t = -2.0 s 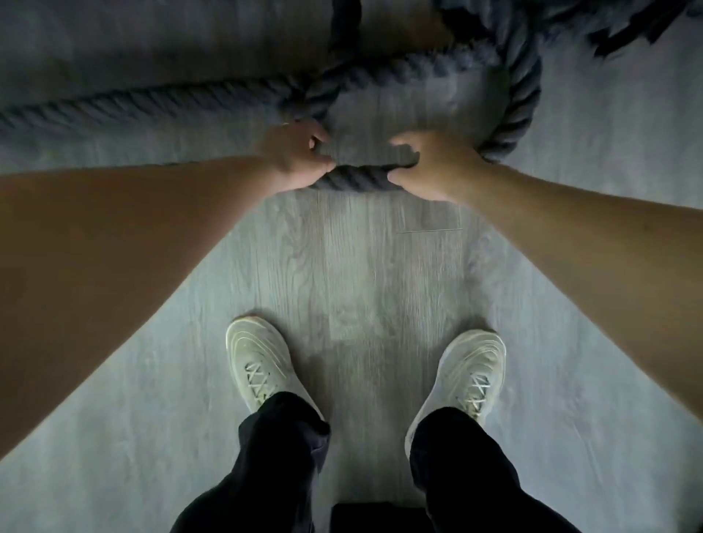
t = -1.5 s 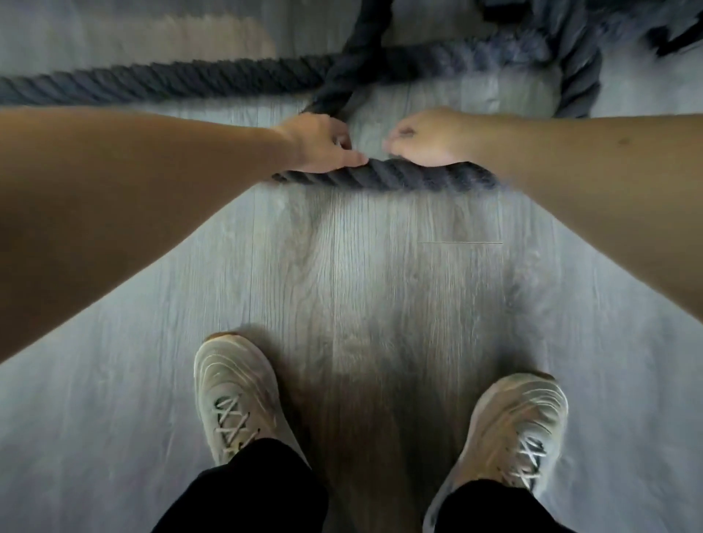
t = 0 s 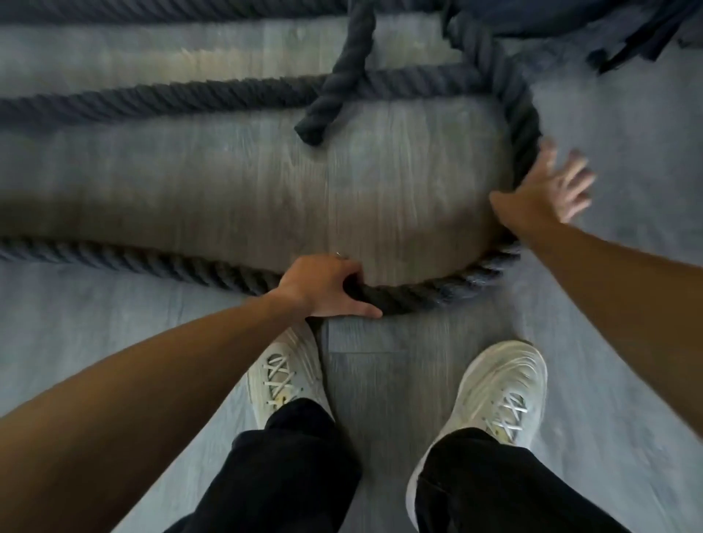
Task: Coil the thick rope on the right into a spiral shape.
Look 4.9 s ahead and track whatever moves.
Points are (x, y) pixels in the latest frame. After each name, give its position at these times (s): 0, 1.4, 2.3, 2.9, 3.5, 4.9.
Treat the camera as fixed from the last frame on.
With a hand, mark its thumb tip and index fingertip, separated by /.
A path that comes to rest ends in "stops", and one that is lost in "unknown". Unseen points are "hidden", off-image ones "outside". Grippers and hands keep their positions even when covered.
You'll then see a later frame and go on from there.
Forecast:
thick black rope: (379, 299) (370, 300) (378, 265) (360, 250) (363, 236) (375, 258)
left hand: (380, 314)/(353, 288) (365, 220)/(338, 261) (359, 268)/(358, 238) (379, 259)/(350, 245) (339, 246)/(326, 215) (371, 272)/(346, 251)
right hand: (495, 201)/(541, 162) (404, 245)/(426, 209) (400, 279)/(396, 262) (373, 218)/(430, 181) (384, 183)/(407, 113) (387, 227)/(447, 178)

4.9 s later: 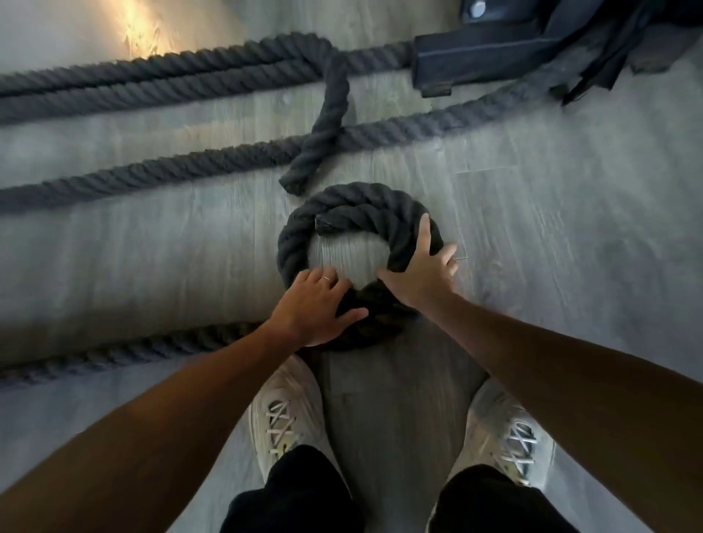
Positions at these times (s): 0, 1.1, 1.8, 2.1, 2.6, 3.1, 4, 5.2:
thick black rope: (368, 297) (381, 300) (389, 326) (364, 305) (354, 319) (357, 293) (352, 309) (352, 306)
left hand: (365, 310)/(341, 291) (388, 312)/(355, 300) (332, 284)/(339, 260) (348, 269)/(322, 255) (369, 266)/(338, 290) (316, 305)/(325, 279) (320, 316)/(327, 283) (322, 297)/(332, 268)
right hand: (376, 266)/(428, 215) (396, 258)/(441, 215) (413, 253)/(417, 192) (402, 251)/(426, 211) (381, 270)/(407, 222) (384, 246)/(402, 192) (404, 240)/(439, 212) (398, 272)/(448, 233)

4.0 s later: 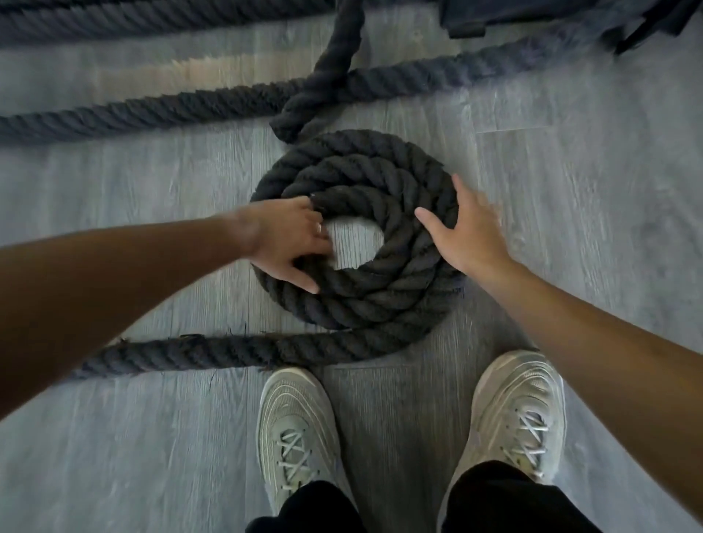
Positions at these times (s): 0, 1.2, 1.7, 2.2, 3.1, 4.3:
thick black rope: (357, 280) (357, 277) (389, 269) (375, 267) (377, 252) (388, 230)
left hand: (322, 287)/(331, 251) (325, 266)/(337, 234) (382, 254)/(358, 230) (338, 240)/(346, 212) (355, 262)/(338, 239) (391, 245)/(356, 232)
right hand: (419, 207)/(460, 176) (410, 243)/(470, 201) (433, 173)/(464, 138) (446, 233)/(479, 204) (426, 242)/(456, 199) (418, 191)/(431, 145)

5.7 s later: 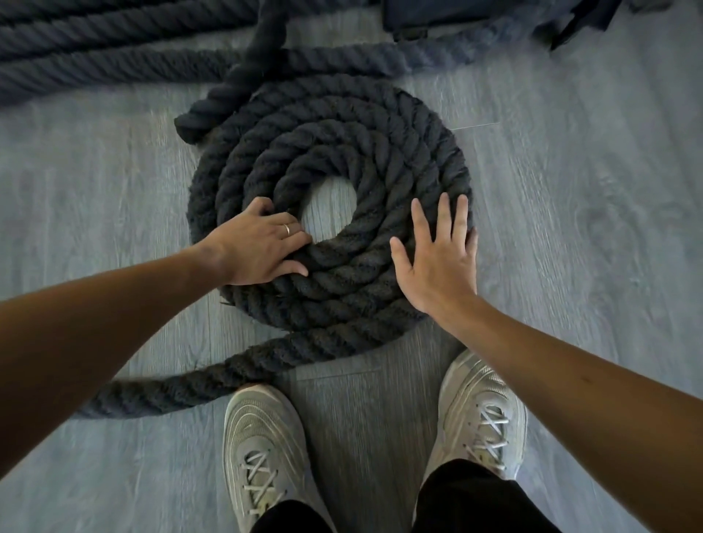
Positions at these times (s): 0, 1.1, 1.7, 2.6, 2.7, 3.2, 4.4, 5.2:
thick black rope: (341, 251) (326, 251) (337, 255) (335, 255) (338, 257) (337, 245) (337, 247) (323, 247)
left hand: (308, 264)/(298, 238) (209, 203)/(190, 187) (239, 255)/(205, 245) (216, 241)/(181, 230) (208, 218)/(181, 214) (246, 276)/(231, 301) (206, 227)/(165, 202) (206, 241)/(156, 230)
right hand: (399, 239)/(423, 201) (392, 251)/(412, 217) (430, 198)/(461, 169) (436, 218)/(458, 188) (442, 242)/(476, 216) (471, 173)/(485, 148) (455, 230)/(500, 221) (453, 214)/(494, 199)

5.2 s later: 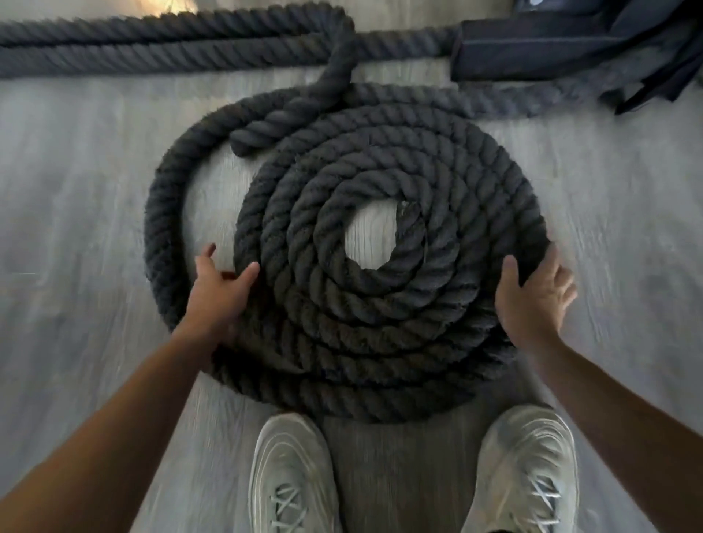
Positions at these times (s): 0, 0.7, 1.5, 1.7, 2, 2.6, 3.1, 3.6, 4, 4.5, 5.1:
thick black rope: (373, 280) (381, 277) (421, 282) (428, 284) (440, 284) (538, 266) (548, 266) (601, 270) (585, 264) (597, 263) (664, 266)
left hand: (261, 261)/(214, 243) (288, 306)/(250, 266) (321, 305)/(301, 266) (342, 306)/(331, 256) (417, 284)/(408, 259) (513, 274)/(485, 248) (511, 276)/(502, 249) (571, 277)/(541, 254) (501, 234)/(502, 207) (511, 228)/(497, 178) (529, 288)/(573, 244)
right hand: (510, 265)/(552, 254) (533, 222)/(556, 200) (591, 229)/(629, 224) (554, 281)/(594, 264) (530, 296)/(569, 270) (573, 274)/(605, 248) (577, 296)/(610, 263) (648, 287)/(670, 250) (499, 321)/(531, 271) (498, 358)/(509, 277) (542, 332)/(567, 283)

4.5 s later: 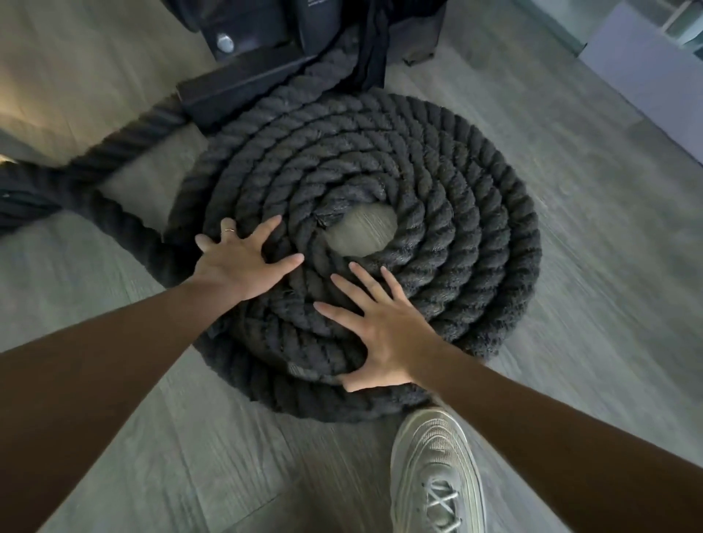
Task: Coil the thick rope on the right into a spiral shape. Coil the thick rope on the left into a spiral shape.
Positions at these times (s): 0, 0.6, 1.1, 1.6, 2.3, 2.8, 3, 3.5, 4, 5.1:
thick black rope: (351, 266) (397, 245) (408, 243) (452, 223) (483, 207) (517, 181) (530, 171) (371, 199) stops
thick black rope: (66, 189) (66, 189) (66, 189) (66, 189) (66, 189) (66, 189) (66, 189) (66, 189) outside outside
left hand: (300, 255)/(273, 213) (337, 303)/(359, 242) (369, 304)/(356, 248) (445, 290)/(422, 244) (397, 248)/(373, 224) (411, 237)/(385, 202) (431, 248)/(420, 204) (256, 282)/(273, 258) (124, 359)/(130, 290) (258, 406)/(240, 420)
right hand: (338, 383)/(317, 301) (355, 341)/(366, 280) (390, 348)/(382, 285) (459, 310)/(452, 264) (438, 340)/(427, 264) (429, 279)/(429, 241) (459, 274)/(452, 241) (322, 287)/(319, 262) (189, 364)/(178, 313) (201, 350)/(213, 371)

